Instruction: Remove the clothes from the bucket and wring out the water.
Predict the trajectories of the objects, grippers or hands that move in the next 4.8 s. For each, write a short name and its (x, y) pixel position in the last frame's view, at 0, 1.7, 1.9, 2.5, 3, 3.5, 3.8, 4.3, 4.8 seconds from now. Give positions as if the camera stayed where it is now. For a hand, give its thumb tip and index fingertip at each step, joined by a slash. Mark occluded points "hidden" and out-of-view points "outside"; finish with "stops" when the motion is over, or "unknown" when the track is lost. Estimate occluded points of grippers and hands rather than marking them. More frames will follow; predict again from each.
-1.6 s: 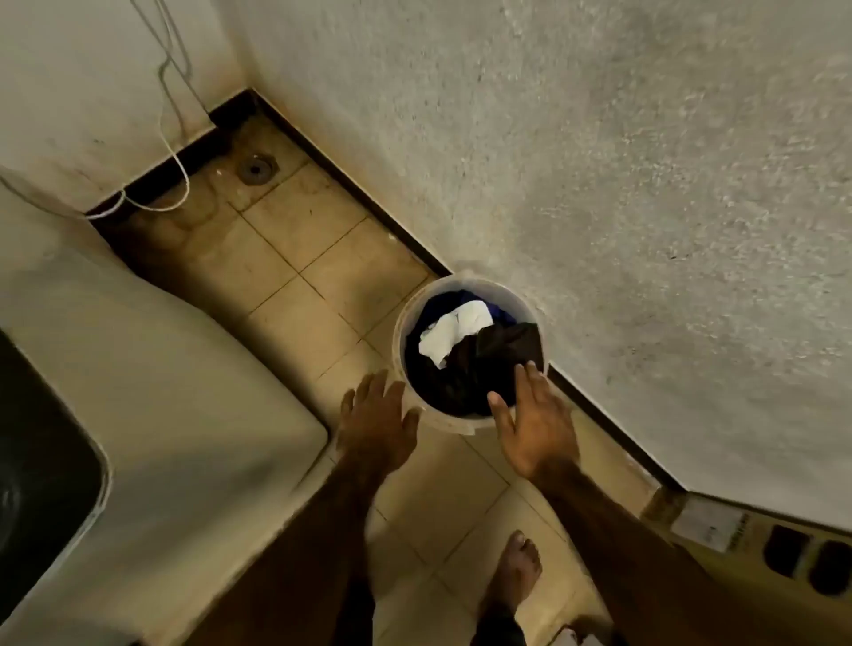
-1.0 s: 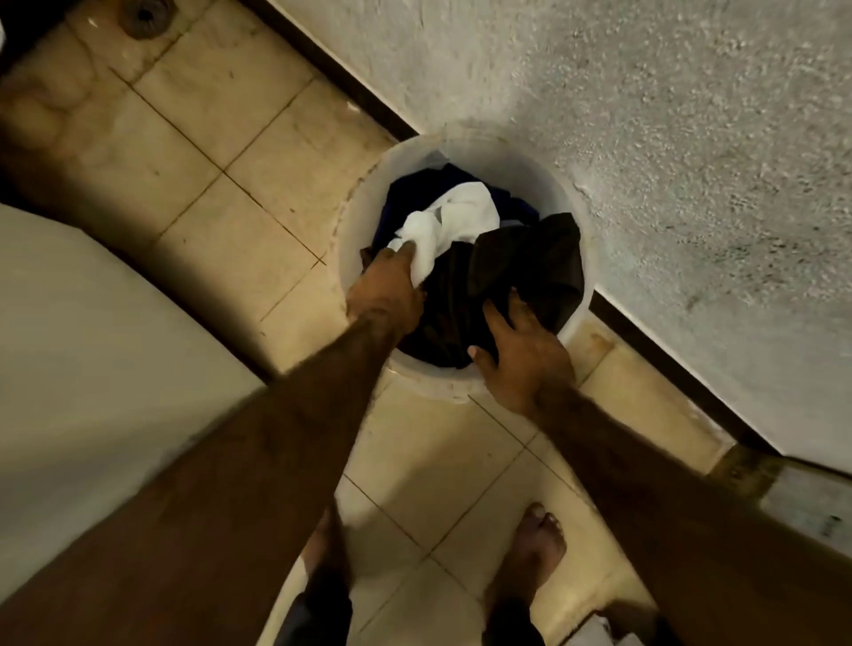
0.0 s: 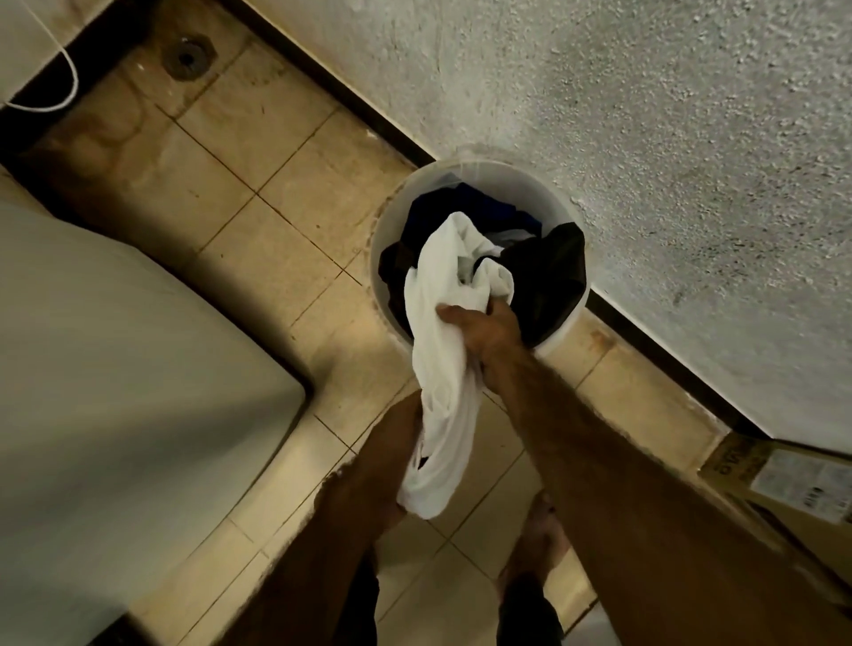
white cloth: (446, 353) hidden hidden (629, 456) (586, 474) stops
dark brown trousers: (535, 277) (535, 277) (535, 277) (535, 277) (502, 285) (484, 325) (483, 324) (537, 286) (494, 268)

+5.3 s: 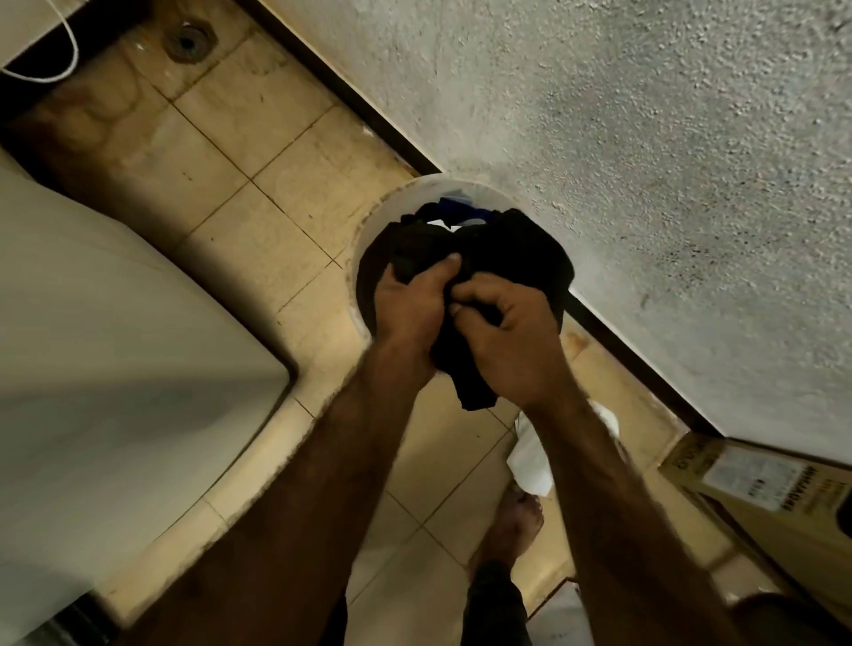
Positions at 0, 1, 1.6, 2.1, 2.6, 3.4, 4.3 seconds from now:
dark brown trousers: (479, 273) (448, 330) (453, 350) (466, 378) (470, 387) (451, 383) (455, 377)
left hand: (464, 265)/(448, 252) (449, 326)/(471, 340) (466, 320)/(474, 333) (439, 329)/(460, 345) (427, 313)/(427, 306) (457, 370)/(477, 349) (443, 386)/(442, 372)
right hand: (461, 307)/(447, 302) (477, 371)/(465, 373) (504, 333)/(487, 331) (517, 364)/(516, 346) (536, 359)/(524, 340) (458, 309)/(501, 307) (465, 377)/(496, 384)

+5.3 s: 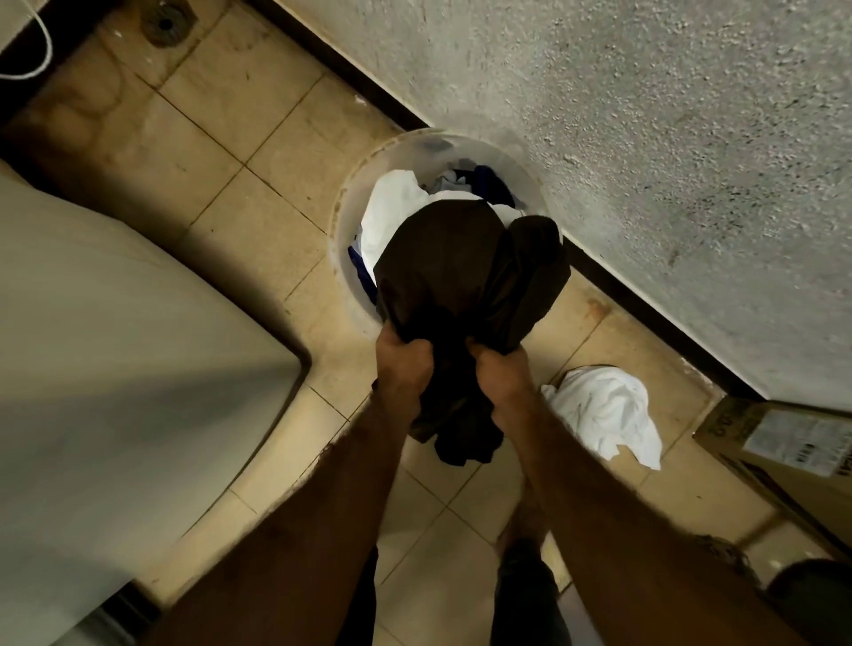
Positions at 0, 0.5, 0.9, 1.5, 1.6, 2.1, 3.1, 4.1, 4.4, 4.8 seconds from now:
dark brown trousers: (462, 313) (458, 291) (440, 312) (452, 316) (451, 319) (425, 331) (430, 370) (430, 402) (414, 382) (411, 396)
left hand: (430, 337)/(414, 313) (427, 328)/(424, 300) (419, 296)/(438, 311) (426, 326)/(384, 311) (417, 311)/(365, 304) (332, 337)/(333, 322) (377, 400)/(407, 413) (343, 450)/(351, 431) (427, 363)/(424, 362) (376, 390)/(386, 371)
right hand: (468, 342)/(473, 336) (485, 326)/(486, 301) (422, 398)/(414, 396) (504, 325)/(513, 312) (512, 348)/(507, 330) (487, 337)/(545, 314) (526, 293)/(536, 294) (511, 406)/(520, 390) (430, 407)/(414, 382) (448, 358)/(471, 355)

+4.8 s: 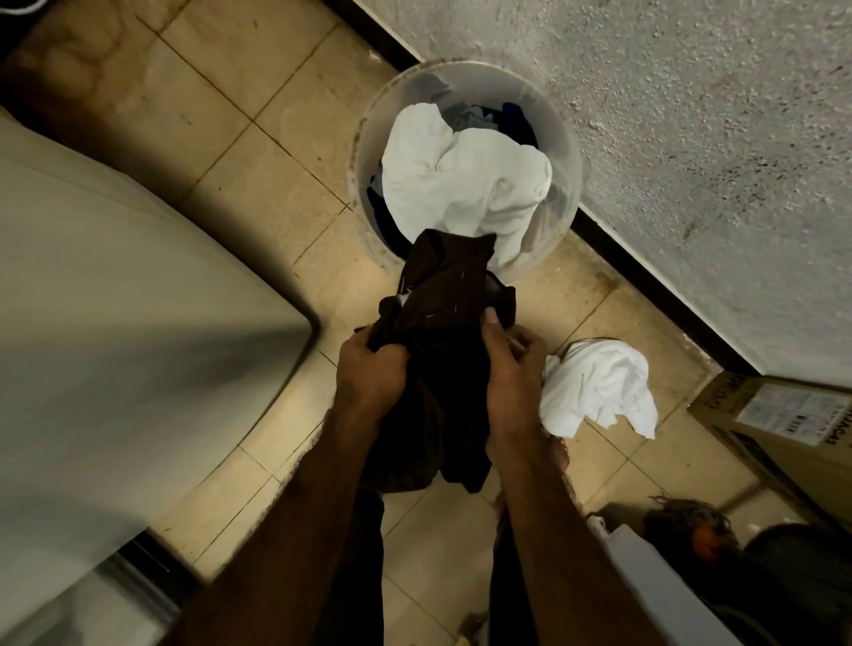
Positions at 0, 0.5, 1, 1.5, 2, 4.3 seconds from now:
dark brown trousers: (437, 353) (390, 408) (344, 411) (390, 370) stops
white cloth: (462, 177) (462, 177) (462, 177) (462, 177) (462, 177) (492, 285)
left hand: (401, 347)/(412, 328) (381, 383)/(339, 309) (358, 380)/(335, 331) (399, 367)/(387, 328) (412, 305)/(409, 290) (476, 245)/(483, 259)
right hand: (475, 316)/(493, 317) (409, 366)/(389, 355) (380, 362)/(363, 363) (417, 349)/(409, 339) (416, 305)/(414, 307) (498, 242)/(500, 245)

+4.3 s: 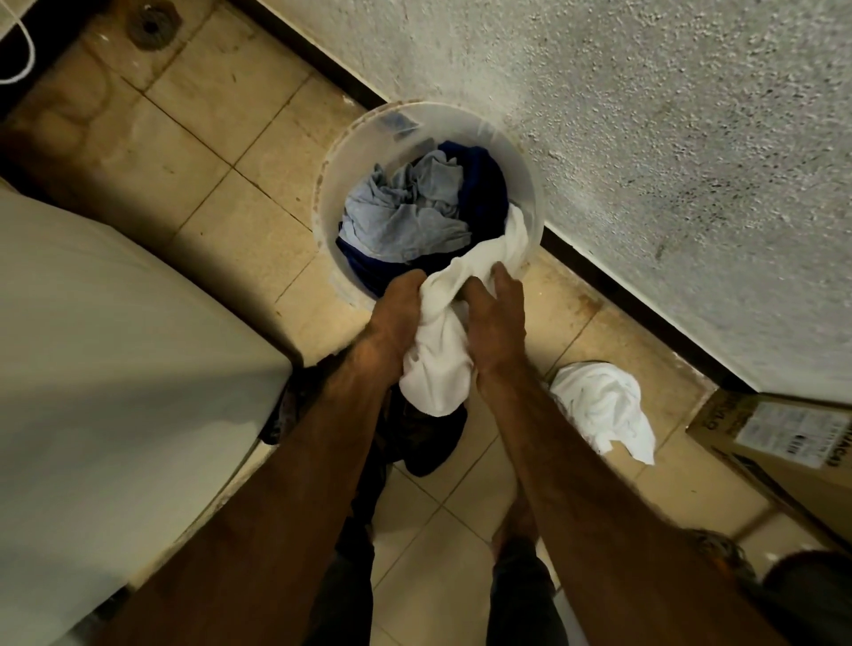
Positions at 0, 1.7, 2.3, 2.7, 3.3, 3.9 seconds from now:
white cloth: (450, 320) (485, 315) (620, 396) (576, 372) stops
grey garment: (403, 210) (403, 210) (403, 210) (403, 210) (404, 208) (402, 229)
left hand: (433, 280)/(437, 294) (475, 271)/(481, 283) (616, 382)/(583, 380) (524, 341)/(522, 349) (392, 303)/(398, 319) (371, 244)/(389, 264)
right hand: (451, 277)/(459, 278) (474, 301)/(493, 290) (625, 402)/(657, 405) (554, 364)/(563, 353) (386, 263)/(394, 210) (420, 273)/(428, 290)

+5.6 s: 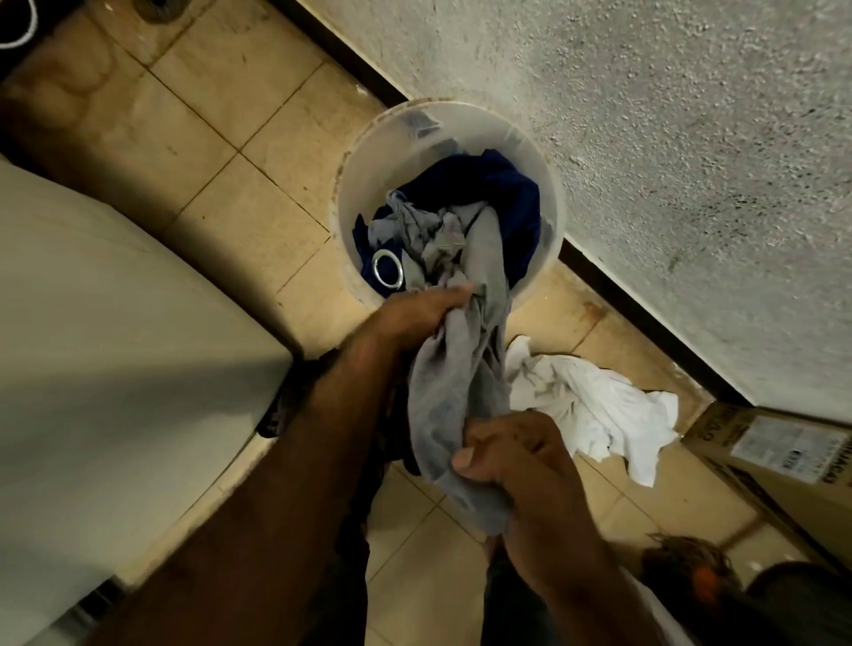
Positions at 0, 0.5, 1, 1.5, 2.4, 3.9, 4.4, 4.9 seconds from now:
grey garment: (455, 340) (442, 279) (448, 281) (460, 249) (433, 295) (426, 278) (429, 274) (440, 280)
left hand: (468, 289)/(457, 299) (425, 285)/(423, 320) (448, 323)/(454, 341) (443, 328)/(451, 322) (451, 277)/(432, 284) unknown

